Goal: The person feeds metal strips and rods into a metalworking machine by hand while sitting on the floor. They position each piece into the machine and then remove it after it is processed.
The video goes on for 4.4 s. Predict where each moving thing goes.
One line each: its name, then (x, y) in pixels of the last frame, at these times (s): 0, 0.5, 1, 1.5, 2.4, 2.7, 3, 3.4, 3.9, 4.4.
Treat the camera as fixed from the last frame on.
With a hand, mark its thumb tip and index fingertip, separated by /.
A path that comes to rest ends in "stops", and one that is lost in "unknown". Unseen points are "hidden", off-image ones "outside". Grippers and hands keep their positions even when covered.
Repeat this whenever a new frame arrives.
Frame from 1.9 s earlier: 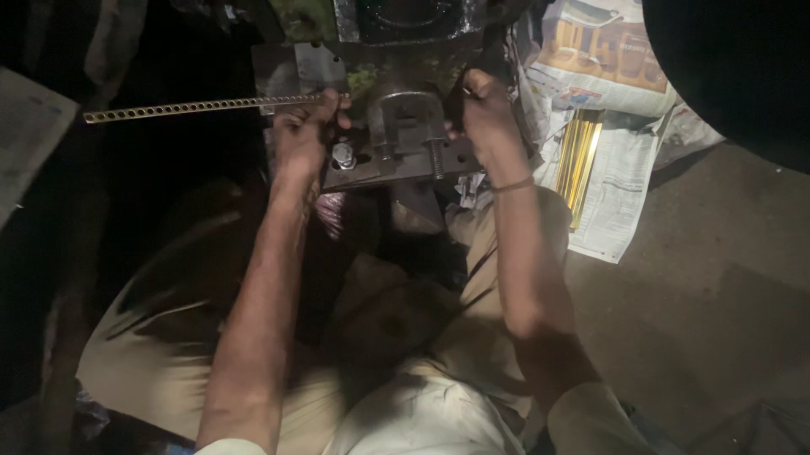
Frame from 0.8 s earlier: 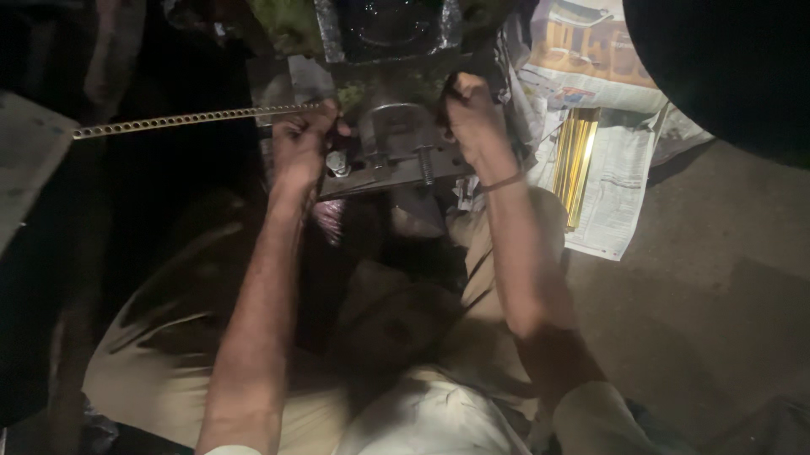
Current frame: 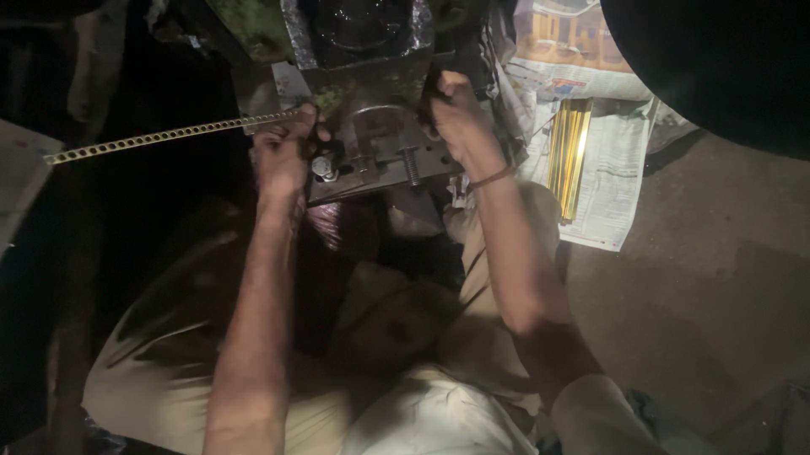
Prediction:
perforated brass strip: (180, 133) (166, 126) (214, 108) (214, 109) (210, 104) (210, 104) (210, 104) (209, 103) (170, 122) (193, 139)
left hand: (310, 110)/(319, 115) (311, 109)/(308, 108) (282, 109)/(242, 104) (277, 110)/(249, 101) (268, 101)/(234, 97) (266, 105)/(238, 101) (260, 107)/(230, 109) (262, 104)/(232, 104) (272, 107)/(240, 117) (237, 120)/(262, 137)
right hand: (419, 95)/(425, 94) (426, 88)/(421, 91) (562, 203)/(571, 193) (549, 214)/(557, 208) (575, 202)/(582, 192) (568, 202)/(570, 196) (564, 196)/(560, 192) (565, 195)/(567, 193) (586, 173)/(573, 175) (607, 214)/(604, 206)

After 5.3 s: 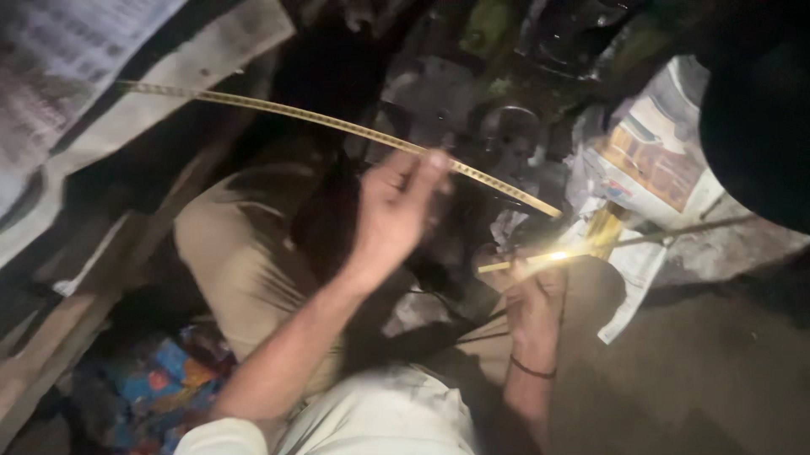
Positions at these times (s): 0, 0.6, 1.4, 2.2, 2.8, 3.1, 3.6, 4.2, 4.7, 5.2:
flat brass strip: (626, 241) (571, 240) (667, 251) (591, 168) (611, 165) (609, 172) (613, 175) (620, 176) stops
left hand: (441, 163)/(445, 178) (158, 155)/(161, 93) (400, 256)/(390, 272) (411, 292)/(407, 302) (409, 310)/(411, 314) (407, 308)/(413, 307) (420, 303)/(414, 296) (427, 298)/(426, 295) (429, 296)/(431, 289) (430, 297)/(432, 293)
right hand: (519, 261)/(525, 250) (478, 266)/(482, 254) (613, 227)/(614, 217) (572, 162)/(567, 160) (583, 157)/(567, 156) (576, 162)/(562, 161) (579, 161)/(564, 161) (588, 160)/(566, 160) stops

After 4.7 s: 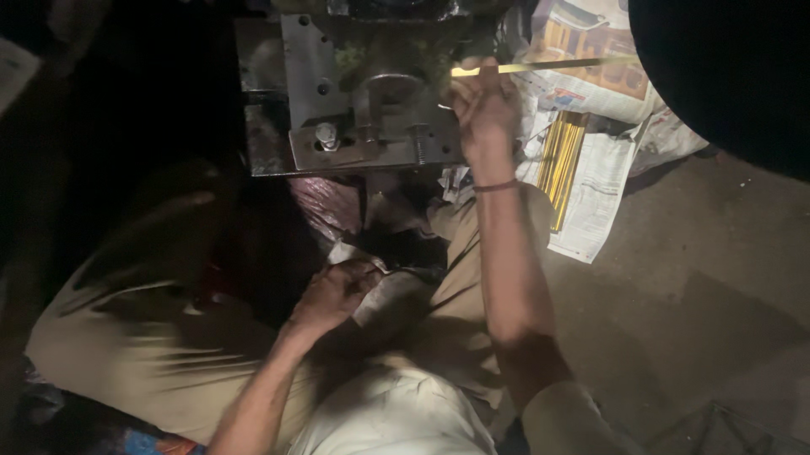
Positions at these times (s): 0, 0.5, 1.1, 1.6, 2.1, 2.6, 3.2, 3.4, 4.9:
flat brass strip: (544, 66) (543, 63) (550, 57) (556, 60) (563, 60) (564, 62) (572, 62) (574, 61) (583, 52)
left hand: (374, 279)/(376, 268) (375, 281)/(378, 272) (374, 280)/(375, 273) (376, 284)/(379, 274) (381, 286)/(385, 274) (385, 289)/(388, 271) (392, 291)/(392, 276) (391, 292)/(393, 277) (284, 134)/(290, 112)
right hand: (493, 60)/(473, 67) (494, 54)/(477, 63) (510, 53)/(491, 56) (505, 52)/(487, 62) (525, 51)/(500, 60) (543, 55)/(518, 59) (544, 49)/(521, 56) (556, 50)/(530, 55) (567, 41)/(542, 48)

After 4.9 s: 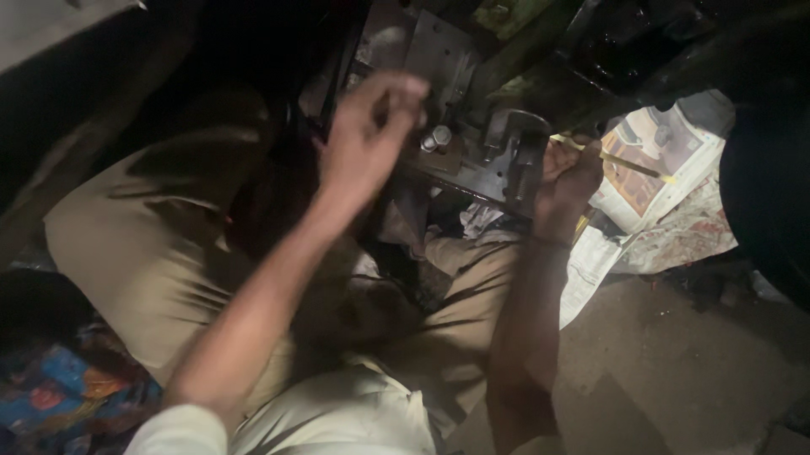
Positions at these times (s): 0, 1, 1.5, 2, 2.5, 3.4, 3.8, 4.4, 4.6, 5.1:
flat brass strip: (610, 158) (606, 155) (608, 156) (610, 153) (608, 155) (602, 156) (601, 153) (590, 148) (588, 148) (581, 146)
left hand: (407, 112)/(420, 96) (449, 86)/(437, 85) (449, 89)/(438, 86) (446, 82)/(434, 79) (447, 85)/(436, 83) (445, 79)/(430, 83) (450, 82)/(437, 89) (440, 78)/(428, 84) stops

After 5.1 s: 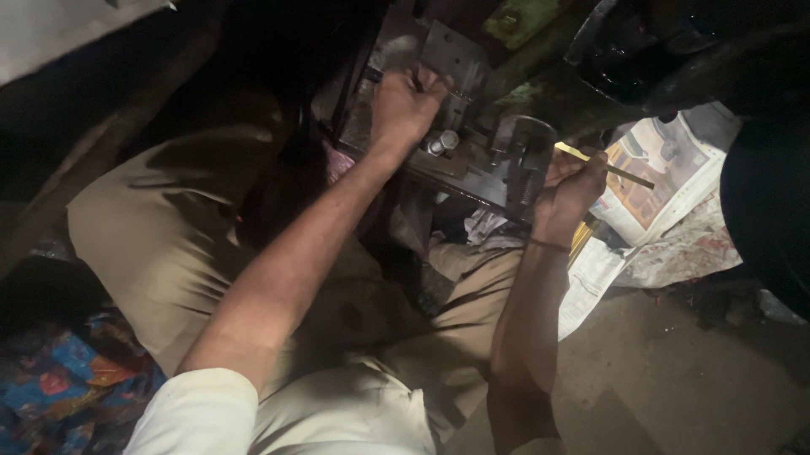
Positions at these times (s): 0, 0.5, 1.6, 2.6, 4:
flat brass strip: (585, 157) (581, 155) (578, 153) (572, 149) (570, 147)
left hand: (444, 83)/(433, 93) (451, 84)/(449, 93) (445, 73)/(441, 83) (446, 73)/(445, 89) (449, 72)/(453, 89)

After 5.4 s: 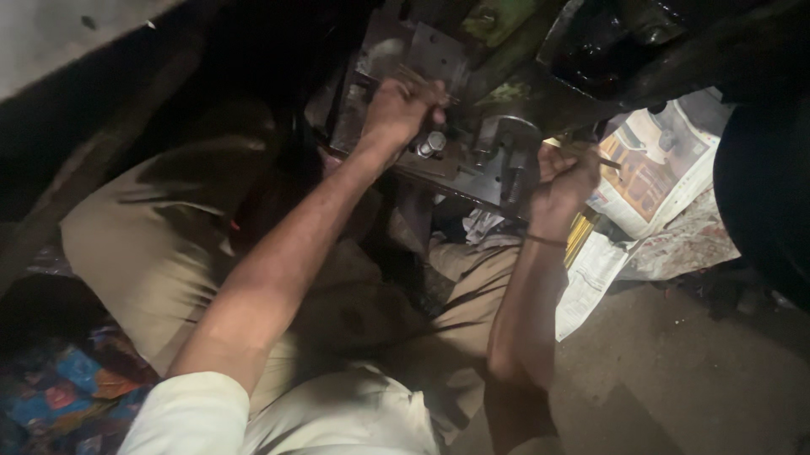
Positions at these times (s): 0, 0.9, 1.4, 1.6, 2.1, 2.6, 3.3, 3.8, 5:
left hand: (440, 82)/(442, 101) (434, 76)/(426, 95) (440, 79)/(446, 98) (442, 80)/(443, 104) (434, 80)/(440, 96) (439, 79)/(435, 104) (440, 81)/(445, 99) stops

